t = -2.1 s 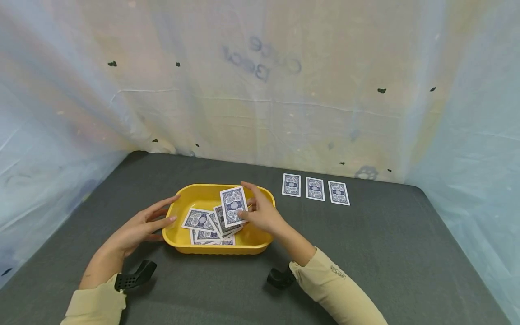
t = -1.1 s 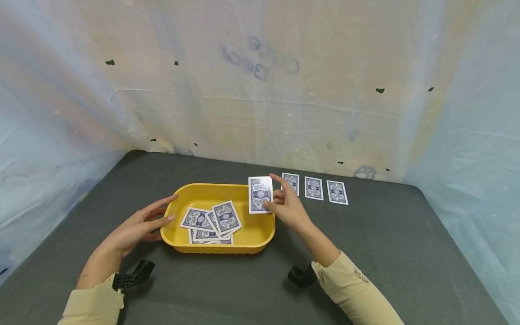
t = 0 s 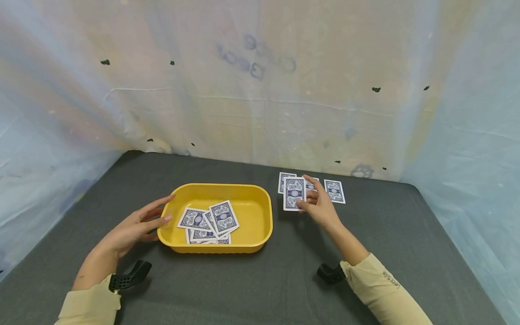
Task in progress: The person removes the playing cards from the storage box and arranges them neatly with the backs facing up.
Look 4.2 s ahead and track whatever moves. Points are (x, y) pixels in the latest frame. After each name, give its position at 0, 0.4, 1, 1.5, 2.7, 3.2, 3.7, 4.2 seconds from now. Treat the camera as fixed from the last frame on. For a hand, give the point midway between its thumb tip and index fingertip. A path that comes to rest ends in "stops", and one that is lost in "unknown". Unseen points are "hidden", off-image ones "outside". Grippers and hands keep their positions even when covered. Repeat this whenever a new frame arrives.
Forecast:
blue-backed playing card: (295, 194) (309, 193) (326, 190) (337, 189) (361, 191) (360, 191) (357, 193) (356, 194)
right hand: (297, 189) (313, 188) (331, 186) (343, 184) (366, 187) (363, 187) (359, 189) (358, 194)

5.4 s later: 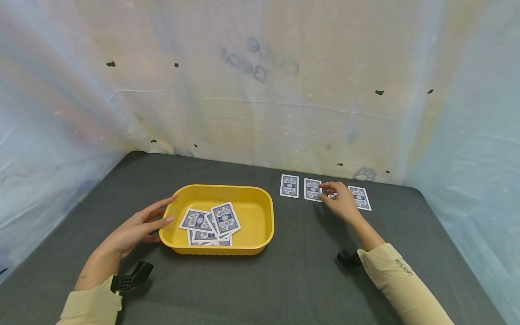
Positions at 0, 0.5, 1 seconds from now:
right hand: (317, 191) (296, 194) (270, 194)

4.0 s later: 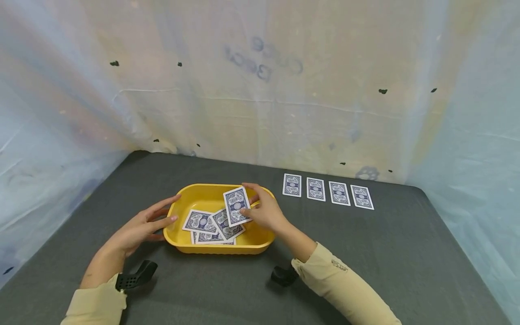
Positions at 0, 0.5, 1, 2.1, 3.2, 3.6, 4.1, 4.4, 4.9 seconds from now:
blue-backed playing card: (237, 206) (255, 197) (278, 189) (291, 206) (289, 213) stops
right hand: (237, 199) (257, 190) (282, 183) (295, 201) (293, 208) (287, 199) (263, 189) (249, 192) (232, 204)

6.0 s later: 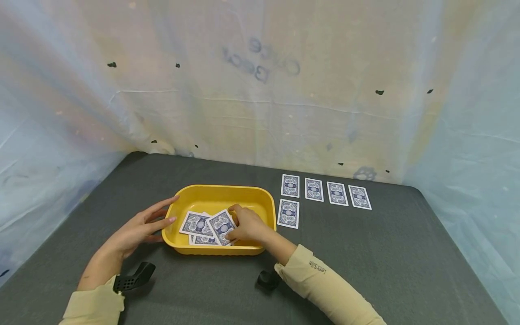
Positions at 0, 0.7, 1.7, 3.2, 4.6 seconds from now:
blue-backed playing card: (223, 227) (225, 227) (240, 210) (305, 210) (315, 219)
right hand: (223, 223) (223, 219) (242, 202) (309, 205) (317, 214)

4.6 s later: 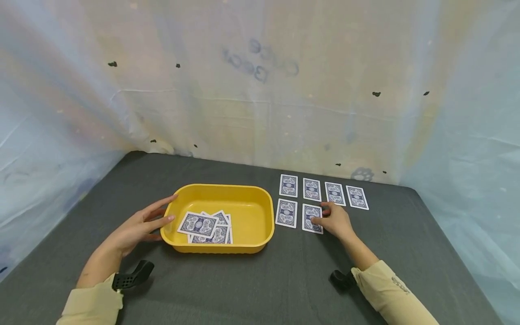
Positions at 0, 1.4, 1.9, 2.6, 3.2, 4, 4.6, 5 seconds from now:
blue-backed playing card: (197, 225) (197, 225) (197, 225) (197, 225) (197, 226) (210, 216) (223, 214) (235, 210)
right hand: (315, 214) (247, 191) (225, 199) (195, 219) (197, 224) (208, 211) (220, 206) (233, 203)

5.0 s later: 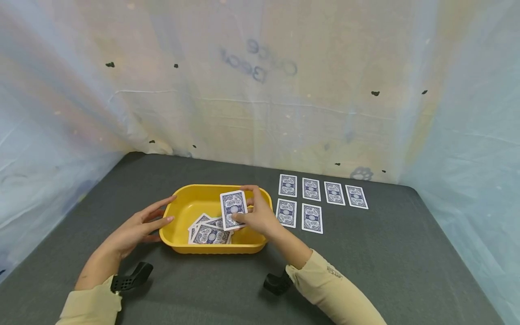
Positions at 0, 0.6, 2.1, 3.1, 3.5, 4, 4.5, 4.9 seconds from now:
blue-backed playing card: (234, 210) (262, 199) (327, 209) (338, 216) (338, 222) stops
right hand: (232, 203) (261, 193) (328, 203) (340, 211) (340, 215) (340, 216) (339, 216) (329, 205)

